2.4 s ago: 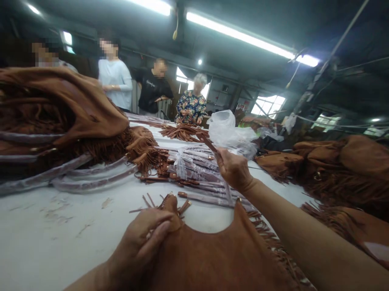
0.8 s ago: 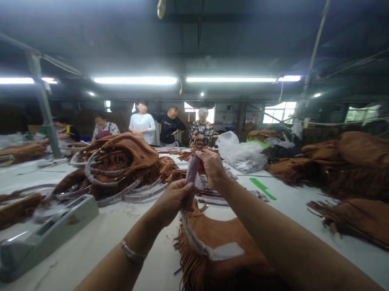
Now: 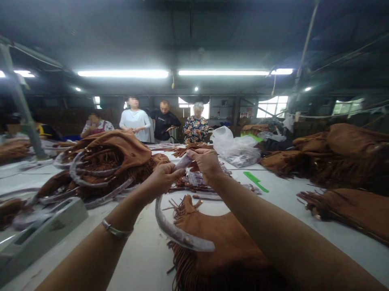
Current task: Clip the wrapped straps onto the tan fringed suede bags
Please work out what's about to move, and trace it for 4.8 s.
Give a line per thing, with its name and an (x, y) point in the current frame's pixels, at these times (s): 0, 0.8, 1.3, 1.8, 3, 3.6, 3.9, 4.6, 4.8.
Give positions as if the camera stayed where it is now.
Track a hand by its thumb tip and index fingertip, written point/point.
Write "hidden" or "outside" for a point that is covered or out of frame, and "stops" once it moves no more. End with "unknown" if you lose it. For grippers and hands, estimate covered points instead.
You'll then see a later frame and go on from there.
tan fringed suede bag: (219, 247) (219, 247) (230, 241) (245, 242) (238, 237) (244, 238) (251, 237) (249, 239) (249, 236)
plastic-wrapped brown strap: (161, 214) (156, 217) (148, 202) (155, 218) (154, 220) (158, 226) (157, 218) (163, 214) (166, 215)
left hand: (186, 170)/(179, 178) (168, 156)/(159, 167) (176, 188)/(172, 192) (192, 206)/(192, 209) (194, 212)/(192, 218) (196, 209)/(195, 214) (190, 220)/(191, 221) (200, 211)/(198, 214) (200, 200)/(200, 203)
right hand: (186, 150)/(187, 156) (178, 161)/(176, 169) (230, 262)/(233, 275) (228, 197)/(225, 200) (195, 228)/(193, 226) (197, 219)/(200, 217) (198, 233)/(198, 227) (205, 223)/(204, 221) (205, 215)/(204, 213)

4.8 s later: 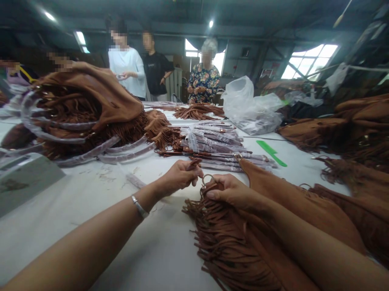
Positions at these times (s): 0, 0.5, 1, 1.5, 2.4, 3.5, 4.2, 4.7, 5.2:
tan fringed suede bag: (270, 230) (284, 229) (278, 209) (284, 230) (283, 251) (284, 250) (288, 247) (290, 250) (292, 250)
plastic-wrapped brown strap: (149, 189) (154, 197) (155, 190) (140, 202) (117, 212) (111, 215) (94, 225) (113, 212) (115, 209)
left hand: (202, 173)/(200, 177) (207, 174)/(203, 184) (201, 184)/(206, 184) (198, 186)/(194, 194) (193, 188)/(188, 194) (184, 194)/(186, 194) (178, 205)/(177, 207) (176, 207)/(172, 214) (179, 205)/(175, 213)
right hand: (207, 196)/(205, 191) (215, 196)/(208, 190) (210, 198)/(208, 194) (193, 199)/(199, 203) (191, 195)/(195, 199) (194, 195)/(198, 199) (192, 198)/(198, 198) stops

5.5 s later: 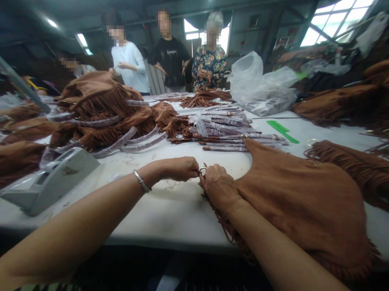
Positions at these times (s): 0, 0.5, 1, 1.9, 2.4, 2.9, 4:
tan fringed suede bag: (292, 204) (293, 206) (292, 206) (297, 204) (292, 199) (291, 202) (284, 197)
plastic-wrapped brown strap: (146, 181) (143, 183) (144, 184) (156, 169) (155, 165) (155, 179) (159, 188)
left hand: (195, 176)/(192, 182) (193, 175)/(191, 181) (197, 175)/(194, 181) (193, 177)/(189, 179) (201, 167)/(198, 168) (197, 176)/(186, 180) (199, 174)/(191, 179)
right hand: (204, 175)/(209, 175) (205, 174)/(210, 173) (205, 173)/(210, 174) (201, 179)/(203, 176) (195, 185)/(201, 179) (197, 183)/(202, 178) (201, 181)/(203, 179)

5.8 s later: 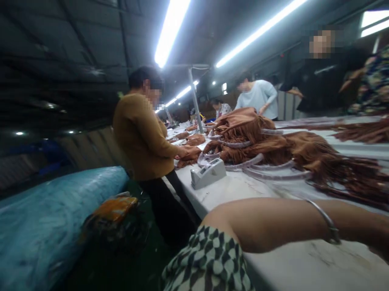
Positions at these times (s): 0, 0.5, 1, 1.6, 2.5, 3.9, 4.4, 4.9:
plastic-wrapped brown strap: hidden hidden outside outside outside outside (344, 252) (335, 242)

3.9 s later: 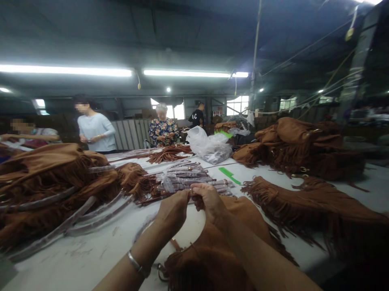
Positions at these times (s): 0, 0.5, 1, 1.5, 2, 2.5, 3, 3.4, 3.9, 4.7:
tan fringed suede bag: (225, 247) (219, 241) (213, 226) (205, 215) (193, 230) (186, 236) (185, 253) (186, 256) (198, 240) (205, 242)
plastic-wrapped brown strap: (149, 222) (140, 242) (137, 240) (141, 233) (124, 282) outside outside outside outside outside
left hand: (188, 199)/(193, 195) (176, 205)/(178, 209) (168, 206)/(170, 211) (163, 205)/(164, 212) (157, 209)/(156, 212) (157, 208)/(154, 217) (159, 212)/(157, 219) (159, 213)/(156, 220) (166, 211)/(166, 218) (164, 212)/(166, 218)
right hand: (193, 189)/(190, 189) (202, 189)/(202, 190) (191, 192)/(194, 192) (163, 210)/(171, 204) (162, 220)/(162, 211) (162, 221)/(156, 213) (158, 222)/(166, 228) (164, 224)/(163, 214) (169, 216)/(172, 213) (174, 217)/(175, 215)

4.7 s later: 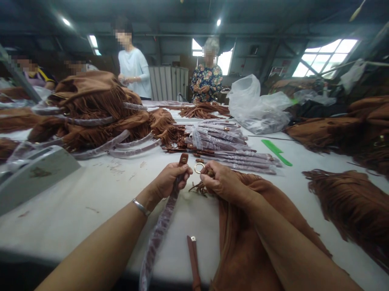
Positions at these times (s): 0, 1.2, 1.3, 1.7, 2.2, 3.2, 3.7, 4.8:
tan fringed suede bag: (261, 238) (267, 242) (266, 241) (268, 237) (267, 242) (264, 236) (265, 234) (269, 242)
plastic-wrapped brown strap: (155, 242) (157, 243) (157, 243) (152, 241) (145, 247) (139, 262) stops
left hand: (191, 166)/(192, 173) (200, 169)/(197, 174) (199, 168)/(196, 174) (198, 171)/(195, 178) (193, 167)/(193, 172) (195, 183)/(187, 190) (198, 180)/(193, 183) (195, 192)/(189, 196)
right hand: (203, 175)/(203, 174) (204, 181)/(205, 178) (200, 182)/(205, 178) (197, 183)/(203, 178) (199, 178)/(205, 178) (202, 177)/(207, 177) (204, 175)/(208, 177) (207, 196)/(208, 194)

